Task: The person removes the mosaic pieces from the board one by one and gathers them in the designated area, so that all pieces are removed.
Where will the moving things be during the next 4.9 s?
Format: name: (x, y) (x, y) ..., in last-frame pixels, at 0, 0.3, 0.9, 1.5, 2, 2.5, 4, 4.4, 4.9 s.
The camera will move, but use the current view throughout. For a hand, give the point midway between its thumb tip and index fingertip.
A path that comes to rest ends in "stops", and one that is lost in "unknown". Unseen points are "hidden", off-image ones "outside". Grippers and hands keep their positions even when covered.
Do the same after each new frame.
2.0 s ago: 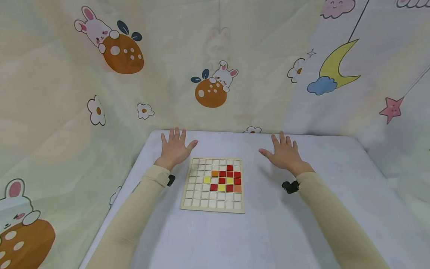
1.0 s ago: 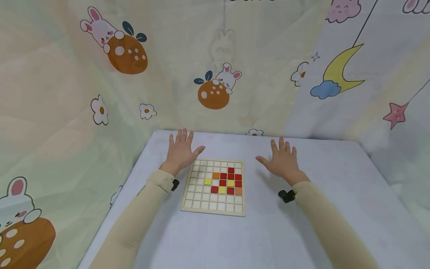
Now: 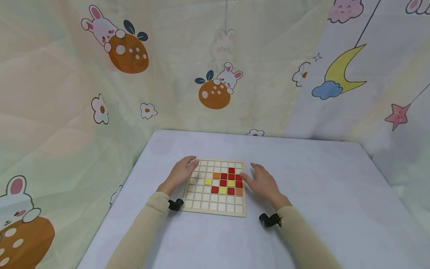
red square mosaic tile: (239, 184) (239, 184) (239, 184) (239, 184) (239, 184) (239, 184) (239, 183) (240, 181) (247, 177)
left hand: (198, 159) (196, 163) (193, 168) (192, 171) (194, 176) stops
right hand: (248, 170) (247, 175) (244, 180) (242, 185) (241, 188) (240, 191) (240, 185) (241, 183) (249, 178)

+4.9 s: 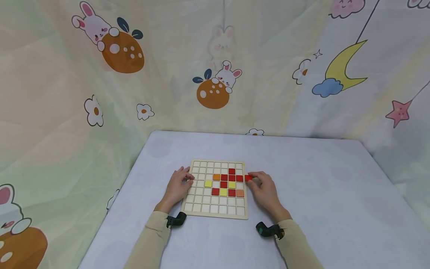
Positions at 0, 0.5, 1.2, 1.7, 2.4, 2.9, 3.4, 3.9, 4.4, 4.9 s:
red square mosaic tile: (248, 178) (253, 175) stops
right hand: (250, 179) (255, 176) (257, 172) (257, 172) (256, 173) (257, 173) (258, 172) (255, 177) (250, 184) (242, 193)

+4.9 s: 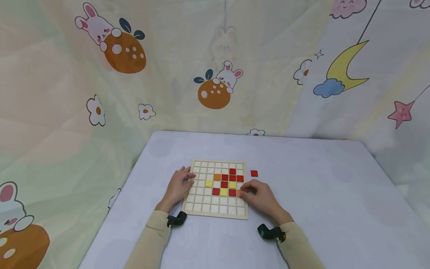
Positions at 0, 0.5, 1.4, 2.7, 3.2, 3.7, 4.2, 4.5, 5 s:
orange square mosaic tile: (240, 193) (241, 193) (240, 193) (245, 187) (253, 181) (260, 179) (265, 177) stops
right hand: (242, 193) (241, 196) (241, 195) (245, 188) (254, 182) (262, 179) (267, 178) stops

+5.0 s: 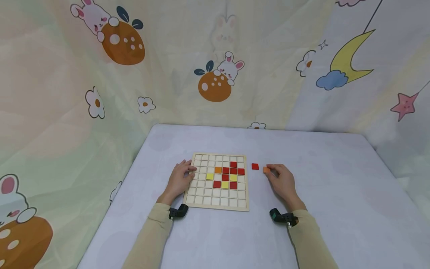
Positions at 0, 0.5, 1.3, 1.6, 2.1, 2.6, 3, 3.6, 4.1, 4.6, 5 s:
right hand: (269, 170) (269, 168) (270, 167) (270, 167) (269, 166) (270, 167) (268, 168) (255, 174) (246, 178) (238, 184) (236, 187)

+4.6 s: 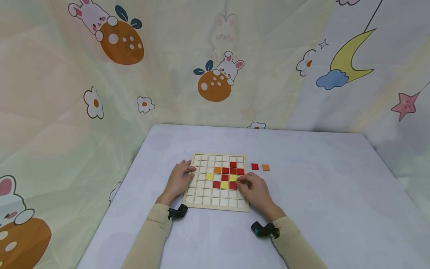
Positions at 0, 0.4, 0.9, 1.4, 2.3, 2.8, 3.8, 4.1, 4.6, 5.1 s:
red square mosaic tile: (233, 185) (233, 185) (233, 185) (233, 185) (235, 185) (241, 181) (257, 171) (261, 171) (267, 169) (273, 168)
right hand: (238, 184) (236, 187) (236, 188) (235, 187) (236, 186) (242, 182) (259, 173) (263, 171) (270, 170) (277, 168)

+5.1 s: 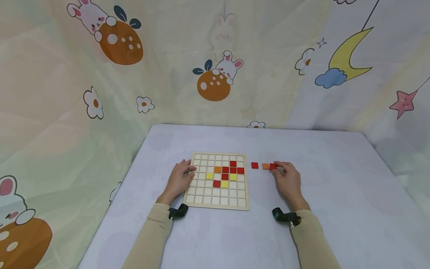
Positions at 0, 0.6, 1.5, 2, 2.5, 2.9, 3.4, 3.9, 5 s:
right hand: (276, 167) (280, 167) (282, 167) (282, 166) (282, 165) (278, 167) (264, 169) (250, 174) (236, 177)

